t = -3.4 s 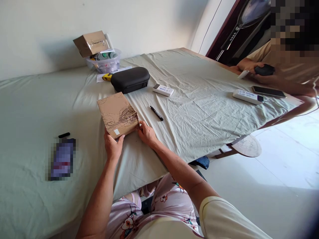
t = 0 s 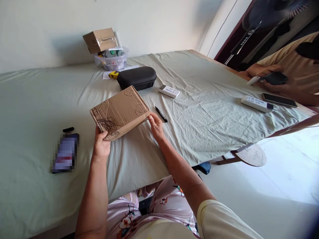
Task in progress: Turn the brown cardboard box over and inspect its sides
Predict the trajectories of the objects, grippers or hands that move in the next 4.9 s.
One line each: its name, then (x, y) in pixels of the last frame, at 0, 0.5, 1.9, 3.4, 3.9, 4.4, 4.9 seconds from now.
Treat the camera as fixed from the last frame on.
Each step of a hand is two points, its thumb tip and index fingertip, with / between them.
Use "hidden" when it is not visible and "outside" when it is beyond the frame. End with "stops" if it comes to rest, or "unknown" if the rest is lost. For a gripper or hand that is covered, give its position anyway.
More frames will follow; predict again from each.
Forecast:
left hand: (106, 131)/(104, 119) (119, 129)/(96, 117) (108, 128)/(102, 127) (126, 132)/(96, 124) (118, 128)/(91, 124) (122, 131)/(113, 121) (132, 134)/(120, 123)
right hand: (149, 116)/(144, 114) (143, 119)/(141, 113) (143, 119)/(141, 113) (132, 128)/(146, 110) (141, 121)/(140, 115) (132, 133)/(129, 128) (132, 131)/(128, 130)

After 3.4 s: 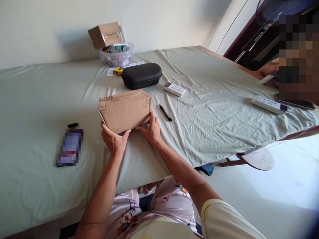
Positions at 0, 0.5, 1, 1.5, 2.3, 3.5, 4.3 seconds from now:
left hand: (129, 130)/(100, 121) (122, 126)/(95, 120) (126, 129)/(117, 118) (135, 132)/(124, 121) (117, 128)/(112, 118) (122, 131)/(117, 123) (109, 127)/(108, 121)
right hand: (135, 126)/(150, 108) (145, 119)/(144, 113) (136, 131)/(133, 126) (136, 129)/(132, 127) (147, 116)/(145, 119) (144, 126)/(143, 125) (140, 127)/(139, 125)

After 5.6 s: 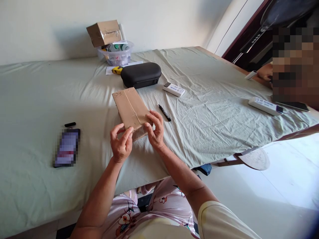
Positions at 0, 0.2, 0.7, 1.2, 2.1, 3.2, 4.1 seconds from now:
brown cardboard box with scribbles: (132, 113) (130, 113) (120, 112) (119, 111) (134, 116) (127, 113) (128, 116)
left hand: (130, 134)/(131, 128) (124, 132)/(126, 127) (113, 129)/(104, 119) (129, 129)/(104, 117) (130, 138)/(115, 120) (109, 128)/(102, 115) (129, 129)/(112, 126)
right hand: (146, 123)/(145, 115) (146, 122)/(144, 112) (132, 135)/(130, 121) (132, 135)/(130, 121) (160, 111)/(162, 105) (154, 114)/(151, 113) (134, 127)/(146, 119)

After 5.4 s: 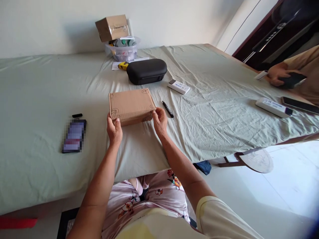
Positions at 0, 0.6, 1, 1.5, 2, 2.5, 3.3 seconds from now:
black marker pen: (168, 109) (168, 109) (167, 108) (175, 104) (144, 124) (133, 126) (173, 105)
left hand: (118, 117)/(112, 111) (121, 117)/(119, 110) (120, 117)/(120, 110) (118, 116)/(120, 109) (125, 118)/(120, 108) (127, 118)/(120, 108) (121, 121)/(112, 109)
right hand: (153, 109)/(153, 110) (161, 106)/(157, 108) (167, 113)/(165, 108) (167, 106)/(172, 101) (143, 127)/(142, 122) (131, 129)/(128, 125) (167, 108)/(170, 100)

